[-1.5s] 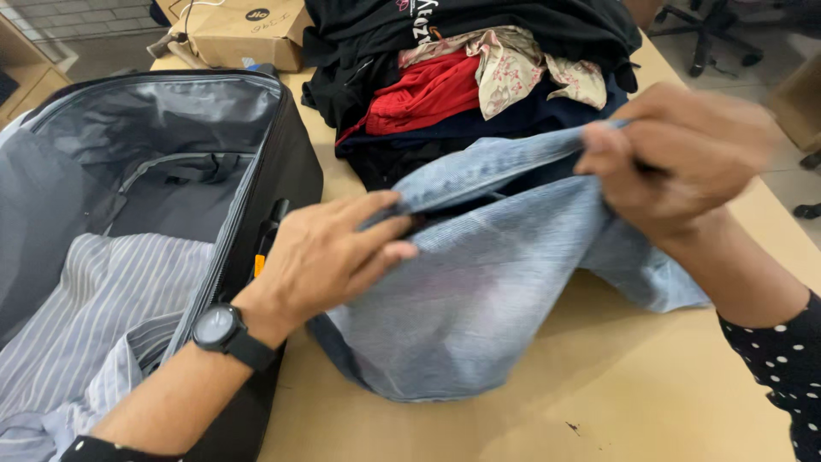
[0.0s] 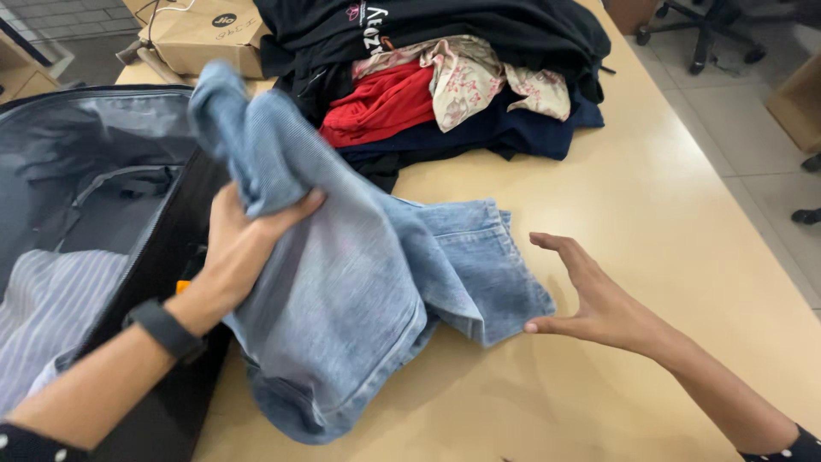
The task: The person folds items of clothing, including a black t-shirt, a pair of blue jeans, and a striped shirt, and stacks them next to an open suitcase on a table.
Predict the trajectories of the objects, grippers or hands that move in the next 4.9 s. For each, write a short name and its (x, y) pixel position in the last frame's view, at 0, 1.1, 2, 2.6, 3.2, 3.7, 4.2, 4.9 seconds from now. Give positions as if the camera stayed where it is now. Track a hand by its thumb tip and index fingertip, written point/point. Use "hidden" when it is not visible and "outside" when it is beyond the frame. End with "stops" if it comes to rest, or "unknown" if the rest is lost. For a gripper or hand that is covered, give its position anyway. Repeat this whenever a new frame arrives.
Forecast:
light blue jeans: (353, 276) (416, 290) (422, 287) (430, 255) (425, 264) stops
left hand: (313, 199)/(302, 186) (275, 196)/(242, 157) (322, 259)/(347, 238) (294, 238)/(272, 231) (286, 257)/(291, 243) (293, 257)/(292, 253) stops
right hand: (527, 330)/(538, 235) (534, 255)/(538, 228) (469, 397)/(476, 376) (632, 84)/(642, 77) (436, 210)/(437, 199) stops

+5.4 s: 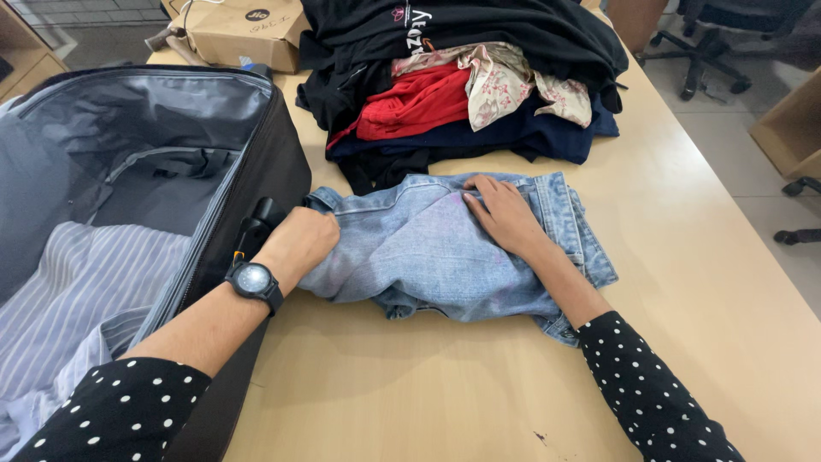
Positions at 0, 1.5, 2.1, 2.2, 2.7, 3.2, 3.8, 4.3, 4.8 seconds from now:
light blue jeans: (446, 249) (475, 282) (478, 266) (477, 266) (477, 263) (484, 275) (487, 290) stops
left hand: (322, 232)/(320, 232) (344, 316)/(348, 229) (348, 258)/(321, 193) (350, 263)/(333, 215) (356, 264)/(350, 199) (357, 278)/(359, 233) (347, 298)/(329, 275) (363, 320)/(362, 266) (371, 324)/(374, 276)
right hand: (469, 197)/(469, 188) (531, 265)/(522, 215) (563, 282)/(603, 200) (562, 281)/(603, 198) (560, 278)/(596, 196) (573, 285)/(586, 205) (579, 283)/(578, 191) (582, 282)/(577, 194) (580, 266)/(608, 199)

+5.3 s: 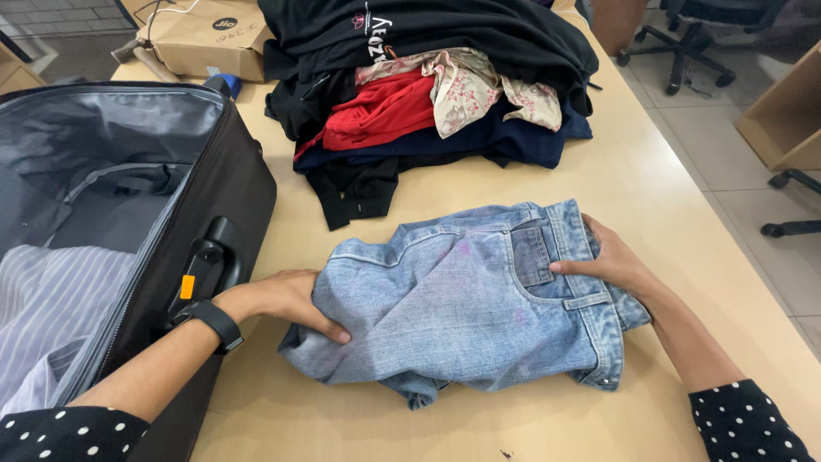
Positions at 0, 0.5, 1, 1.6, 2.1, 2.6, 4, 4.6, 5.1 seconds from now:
light blue jeans: (462, 299) (462, 296) (462, 290) (463, 265) (444, 64) outside (378, 43) stops
left hand: (338, 345)/(344, 290) (341, 340)/(344, 290) (342, 317)/(326, 267) (332, 270)/(321, 234) (255, 94)/(237, 48) (357, 10)/outside (193, 301)/(180, 273) (169, 264)/(185, 266) (186, 274)/(184, 267)
right hand: (554, 272)/(561, 219) (551, 268)/(567, 215) (550, 262)/(564, 215) (559, 245)/(581, 201) (579, 87)/outside outside (302, 265)/(308, 223) (310, 264)/(323, 224) (314, 265)/(328, 224)

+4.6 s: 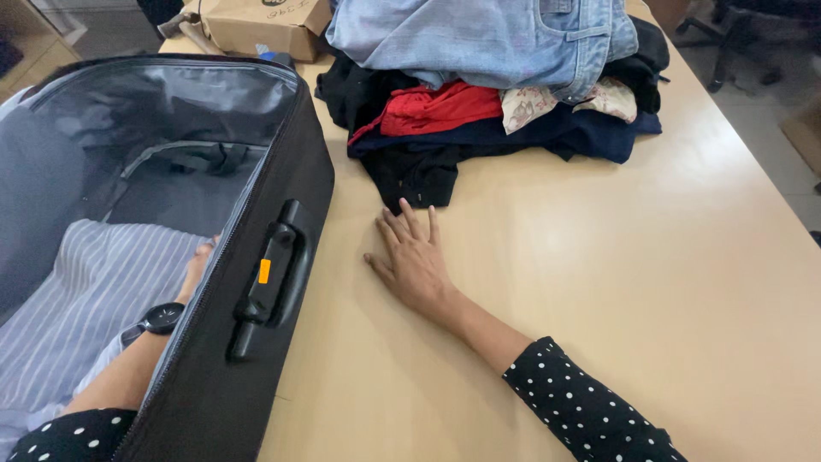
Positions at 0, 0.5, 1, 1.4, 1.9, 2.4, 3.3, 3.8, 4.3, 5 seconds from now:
lavender striped shirt: (96, 302) (96, 302) (85, 300) (72, 292) (276, 140) (308, 216) (295, 247) (287, 261) (294, 272) (296, 270)
left hand: (216, 248)/(230, 250) (232, 258)/(230, 251) (216, 258)/(217, 246) (189, 245)/(196, 224) (261, 161)/(270, 133) (386, 299)/(428, 275) (389, 340)/(407, 332) (371, 269)/(359, 211) (357, 242)/(305, 174) (352, 256)/(362, 212)
right hand: (369, 259)/(382, 218) (372, 260)/(386, 219) (372, 260)/(385, 220) (373, 261)/(384, 220) (371, 259)/(385, 219) (378, 264)/(382, 226) (414, 247)/(395, 219) (425, 265)/(400, 259) (424, 274)/(404, 272) (419, 274)/(391, 266)

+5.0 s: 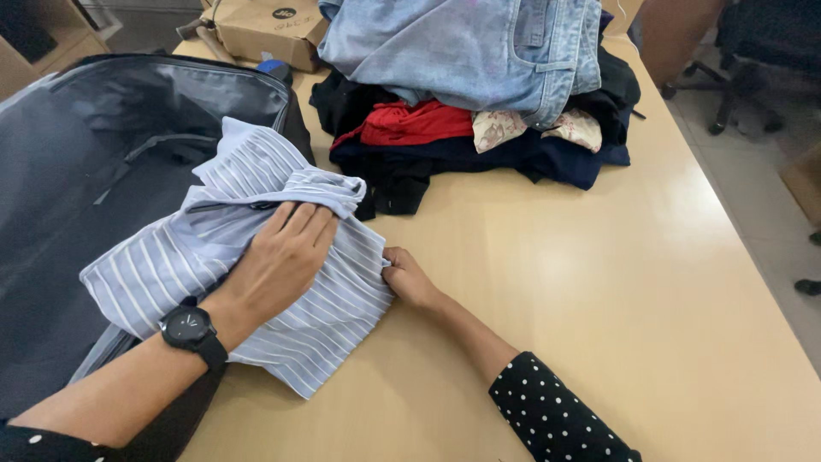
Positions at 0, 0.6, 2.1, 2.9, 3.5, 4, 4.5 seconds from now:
lavender striped shirt: (263, 257) (263, 227) (296, 250) (338, 256) (329, 246) (349, 261) (404, 326)
left hand: (314, 248)/(328, 209) (361, 294)/(394, 259) (353, 349)/(367, 267) (293, 236)/(319, 214) (276, 208)/(284, 219) (311, 282)/(344, 259) (352, 392)/(363, 401)
right hand: (387, 278)/(361, 267) (380, 269)/(364, 211) (418, 283)/(398, 253) (481, 254)/(482, 193) (490, 218)/(486, 175) (530, 176)/(519, 155) (495, 189)/(481, 174)

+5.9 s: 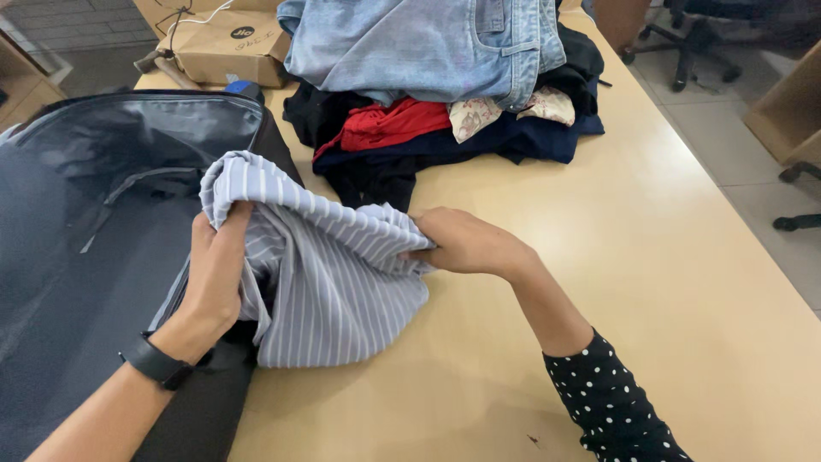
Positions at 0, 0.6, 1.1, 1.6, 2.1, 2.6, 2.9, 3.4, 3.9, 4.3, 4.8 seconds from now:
lavender striped shirt: (327, 263) (349, 262) (349, 244) (453, 193) (445, 224) (453, 246) (454, 272) (429, 267) (417, 302) (379, 269) (357, 254)
left hand: (242, 199)/(263, 199) (248, 191)/(281, 194) (258, 192)/(300, 198) (332, 255)/(348, 245) (340, 278)/(348, 238) (335, 257)/(337, 252) (353, 284)/(366, 276) (310, 215)/(326, 230) (355, 283)/(352, 212) (285, 213)/(286, 187) (208, 178)/(210, 162)
right hand: (416, 258)/(404, 238) (443, 296)/(401, 231) (429, 226)/(415, 203) (583, 111)/(609, 78) (531, 195)/(526, 107) (567, 255)/(529, 174) (567, 268)/(522, 194) (504, 200)/(473, 168) (387, 286)/(340, 242) (380, 284)/(375, 209) (428, 304)/(398, 250)

